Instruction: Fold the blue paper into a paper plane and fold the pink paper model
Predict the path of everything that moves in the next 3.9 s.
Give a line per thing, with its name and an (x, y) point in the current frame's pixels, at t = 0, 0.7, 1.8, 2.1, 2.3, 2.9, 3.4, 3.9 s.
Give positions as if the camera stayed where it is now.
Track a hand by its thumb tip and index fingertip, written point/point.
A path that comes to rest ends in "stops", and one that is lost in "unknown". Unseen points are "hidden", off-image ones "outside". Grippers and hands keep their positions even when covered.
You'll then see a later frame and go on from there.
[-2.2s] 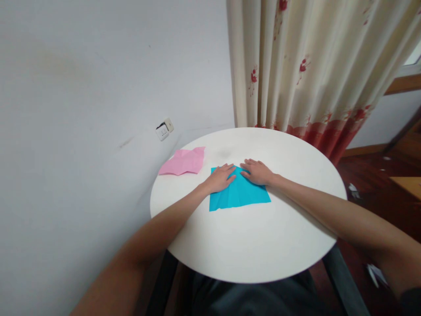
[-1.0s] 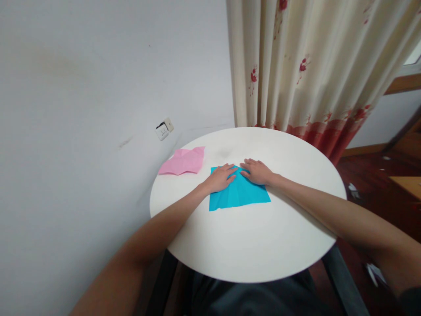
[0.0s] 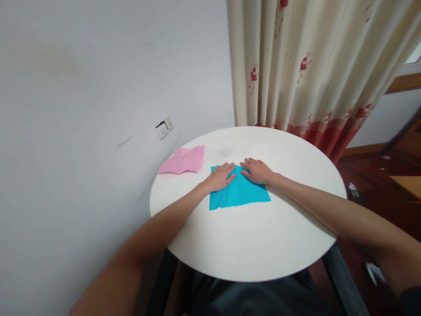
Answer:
right hand: (241, 172)/(240, 166) (242, 172)/(240, 166) (239, 164)/(244, 174) (237, 166)/(243, 176) (237, 169)/(239, 177) (239, 177)/(234, 174) stops

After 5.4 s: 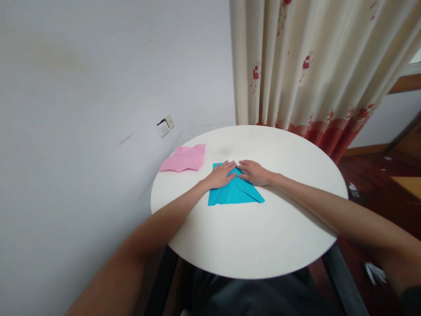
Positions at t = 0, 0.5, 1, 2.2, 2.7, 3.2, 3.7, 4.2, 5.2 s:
left hand: (237, 174)/(238, 165) (237, 174)/(238, 165) (237, 174)/(241, 166) (237, 174)/(239, 165) (236, 173)/(237, 164) (237, 175)/(239, 165) (239, 178)/(244, 177) (234, 176)/(245, 174) (236, 174)/(238, 166)

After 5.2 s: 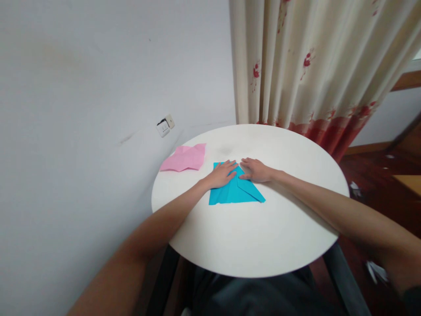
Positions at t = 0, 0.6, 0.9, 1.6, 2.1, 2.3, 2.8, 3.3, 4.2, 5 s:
left hand: (236, 173)/(239, 165) (237, 174)/(243, 167) (235, 172)/(239, 163) (230, 167)/(230, 161) (220, 165)/(223, 157) (218, 162)/(225, 154) (234, 168)/(239, 165) (236, 172)/(240, 169) (237, 174)/(240, 165) (235, 173)/(240, 164)

